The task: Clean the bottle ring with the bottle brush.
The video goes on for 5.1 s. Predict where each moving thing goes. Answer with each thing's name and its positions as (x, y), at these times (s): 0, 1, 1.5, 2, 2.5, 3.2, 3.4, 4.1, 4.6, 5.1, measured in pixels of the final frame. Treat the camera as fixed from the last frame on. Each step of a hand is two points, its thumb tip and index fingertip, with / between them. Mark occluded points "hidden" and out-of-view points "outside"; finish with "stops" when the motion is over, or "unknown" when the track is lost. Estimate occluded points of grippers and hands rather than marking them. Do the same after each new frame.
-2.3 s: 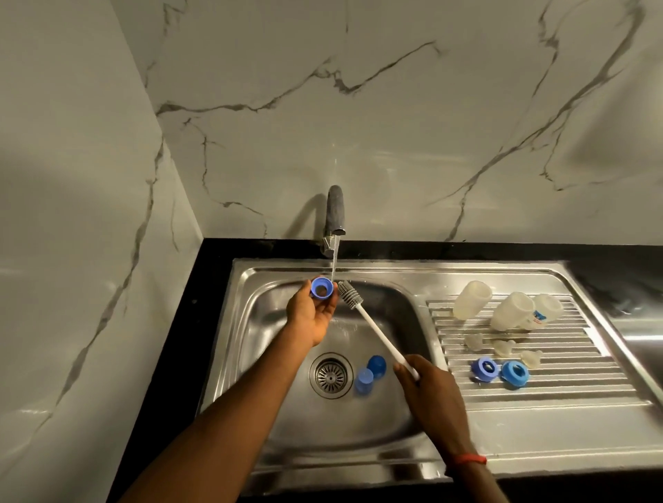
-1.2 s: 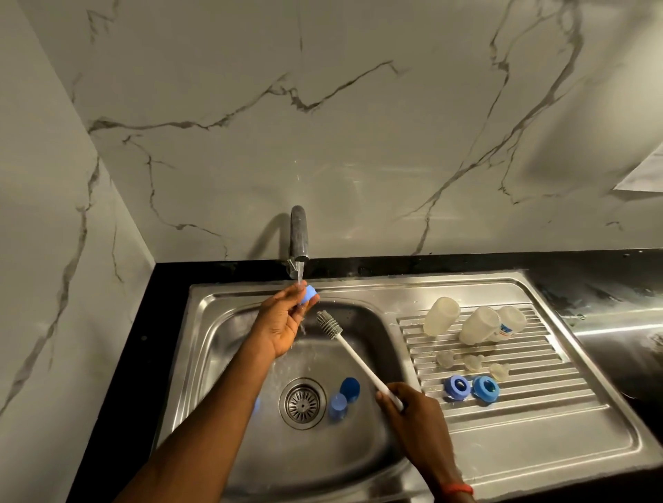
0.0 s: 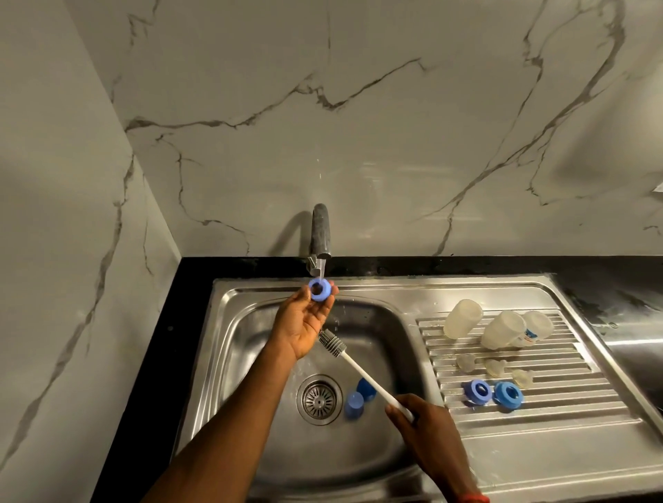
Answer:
white bottle brush with grey bristles: (375, 385) (372, 380) (371, 382) (373, 390) (379, 416) (405, 452) (417, 455) hidden hidden (431, 426)
periwinkle bottle ring: (319, 289) (325, 298) (313, 296) (314, 317) (345, 325) (500, 384) (528, 394) (538, 401) (541, 394) (539, 395)
left hand: (313, 291)/(323, 287) (330, 306)/(328, 292) (326, 312)/(306, 277) (313, 303)/(314, 312) (350, 326)/(357, 314) (516, 413)/(505, 374) (539, 416)/(538, 383) (546, 416)/(542, 391) (551, 416)/(544, 379) (510, 374)/(501, 362)
right hand: (385, 407)/(388, 404) (383, 396)/(389, 397) (382, 401)/(388, 399) (384, 409)/(390, 406) (394, 437)/(399, 430) (410, 459)/(413, 447) (417, 458)/(417, 441) unknown

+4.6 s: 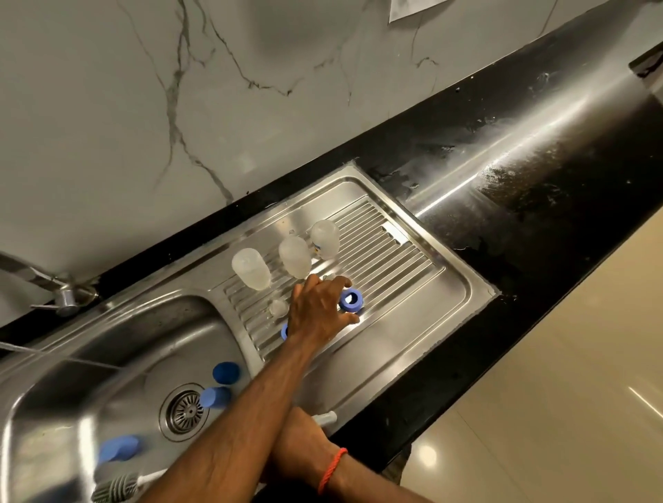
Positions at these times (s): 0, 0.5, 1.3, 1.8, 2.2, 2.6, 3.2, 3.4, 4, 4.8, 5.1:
white bottle brush with grey bristles: hidden (231, 411) (199, 382) (203, 386) (209, 386) (191, 381) (116, 391) (119, 378) (88, 409) (29, 466) (60, 459)
deep blue domed bottle cap: (226, 372) (226, 372) (226, 372) (226, 372) (230, 372) (185, 351) (81, 358) (92, 368) (52, 398) (35, 433) (23, 435)
left hand: (359, 318)/(346, 286) (283, 316)/(276, 307) (109, 409)/(107, 411) (203, 386)/(196, 378) (221, 374)/(221, 361) (175, 352)/(177, 348) (40, 362)/(75, 361) (50, 363)/(79, 371) outside/(27, 406) outside/(5, 450) outside

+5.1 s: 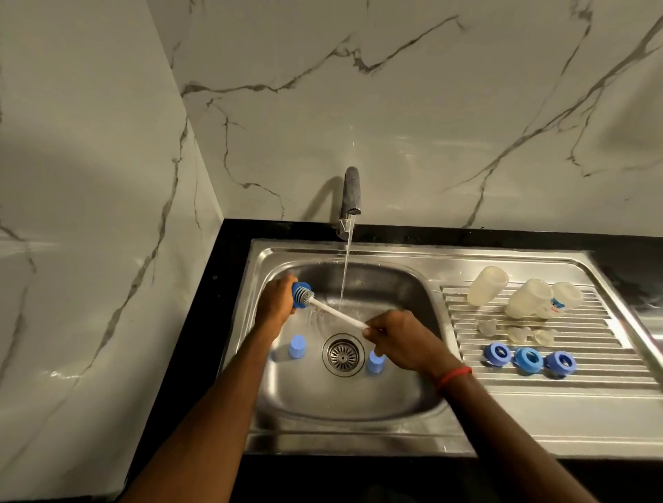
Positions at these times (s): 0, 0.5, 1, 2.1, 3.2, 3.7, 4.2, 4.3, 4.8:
white bottle brush with grey bristles: (357, 324) (357, 314) (356, 329) (356, 305) (369, 301) (362, 333) (364, 318) (358, 313) (361, 313)
deep blue domed bottle cap: (299, 294) (293, 299) (289, 307) (294, 285) (289, 287) (299, 296) (309, 291) (306, 289) (309, 279)
left hand: (290, 280)/(300, 291) (283, 285)/(293, 298) (278, 287)/(287, 304) (282, 266)/(288, 284) (293, 276)/(289, 275) (293, 280)/(305, 281) (302, 276)/(311, 278) (298, 275)/(308, 277) (304, 277)/(310, 281)
right hand: (365, 328)/(370, 338) (372, 322)/(367, 312) (359, 337)/(364, 331) (361, 304)/(371, 318) (381, 309)/(379, 329) (372, 339)/(377, 354) (369, 327)/(373, 341) (364, 323)/(368, 336) (367, 326)/(375, 338)

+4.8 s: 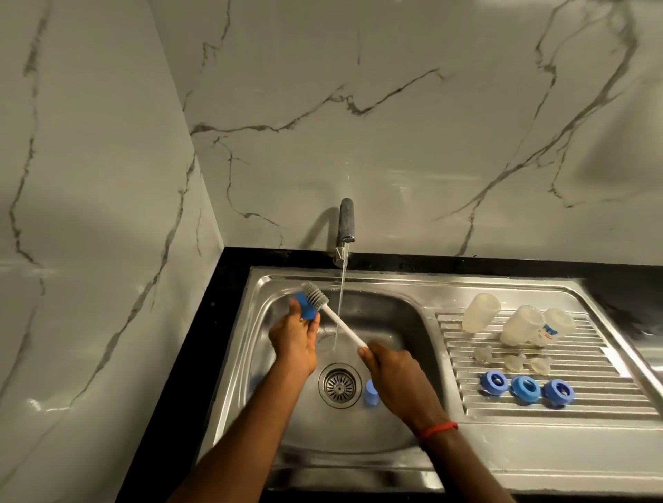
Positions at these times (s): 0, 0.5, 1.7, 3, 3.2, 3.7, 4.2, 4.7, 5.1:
white bottle brush with grey bristles: (355, 338) (346, 349) (356, 347) (358, 352) (367, 364) (360, 360) (361, 349) (388, 361) (403, 347)
deep blue domed bottle cap: (305, 305) (299, 297) (304, 321) (310, 322) (304, 328) (313, 330) (313, 327) (298, 314) (328, 305)
left hand: (299, 303)/(306, 306) (291, 304)/(300, 303) (304, 311)/(309, 312) (300, 289)/(319, 311) (298, 311)/(318, 327) (308, 320)/(331, 320) (290, 298)/(330, 316) (275, 294)/(304, 315) (321, 291)/(334, 305)
right hand: (360, 350)/(369, 364) (355, 362)/(367, 368) (362, 361)/(375, 373) (365, 365)/(374, 382) (377, 380)/(387, 391) (366, 376)/(378, 384) (371, 362)/(380, 378) (395, 374)/(394, 365) (412, 365)/(404, 342)

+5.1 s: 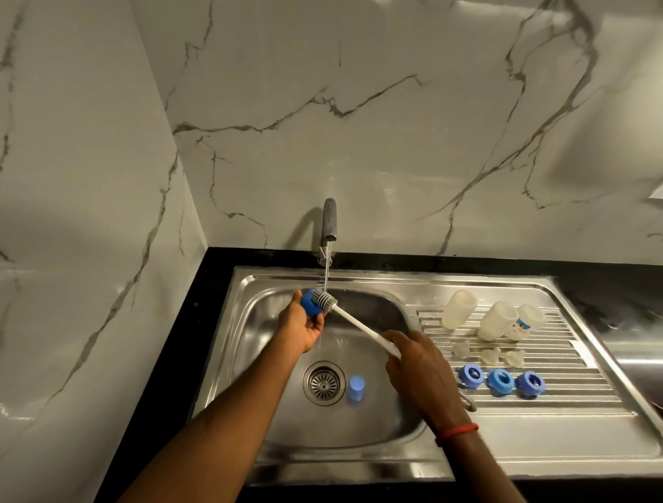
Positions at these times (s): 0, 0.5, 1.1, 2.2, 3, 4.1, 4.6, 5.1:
white bottle brush with grey bristles: (383, 342) (377, 300) (374, 305) (376, 363) (371, 370) (368, 373) (368, 375) (375, 376)
deep blue domed bottle cap: (312, 303) (324, 285) (318, 300) (327, 282) (323, 280) (330, 281) (333, 294) (353, 301)
left hand: (304, 289)/(318, 303) (310, 263)/(325, 282) (301, 282)/(313, 299) (333, 266)/(333, 273) (321, 262)/(331, 273) (340, 285)/(326, 270) (342, 294)/(333, 279) (359, 306)/(352, 289)
right hand: (392, 359)/(385, 337) (384, 315)/(389, 308) (376, 306)/(384, 309) (382, 374)/(386, 382) (376, 375)/(378, 379) (373, 381)/(376, 387) (374, 382)/(377, 384) (383, 384)/(385, 380)

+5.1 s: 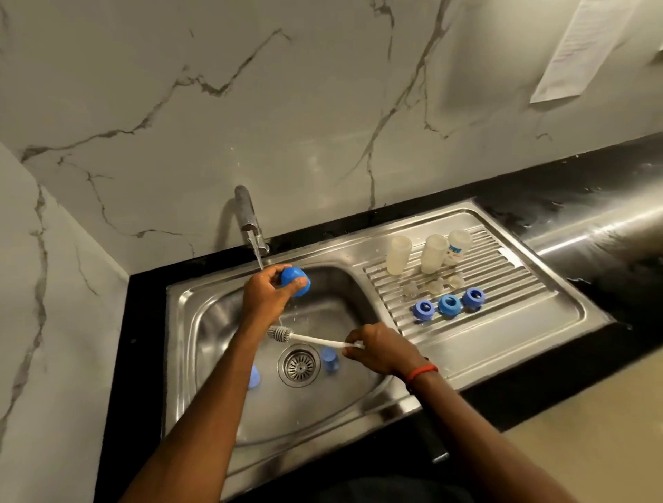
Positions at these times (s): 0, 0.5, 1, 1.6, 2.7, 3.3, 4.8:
white bottle brush with grey bristles: (336, 344) (358, 353) (385, 364) (397, 385) (356, 336) (362, 335) (327, 294)
deep blue domed bottle cap: (295, 281) (311, 282) (432, 282) (440, 343) stops
small light blue bottle cap: (329, 359) (329, 359) (329, 359) (329, 359) (329, 359) (329, 359) (278, 294)
left hand: (301, 284)/(290, 270) (325, 286)/(309, 271) (440, 290)/(432, 268) (448, 352)/(446, 329) (320, 302)/(318, 302) (335, 348)/(328, 335) (267, 274)/(280, 283)
right hand: (345, 348)/(347, 344) (365, 358)/(369, 352) (393, 365)/(393, 358) (401, 385)/(396, 377) (364, 340)/(371, 342) (366, 341)/(377, 347) (341, 310)/(337, 293)

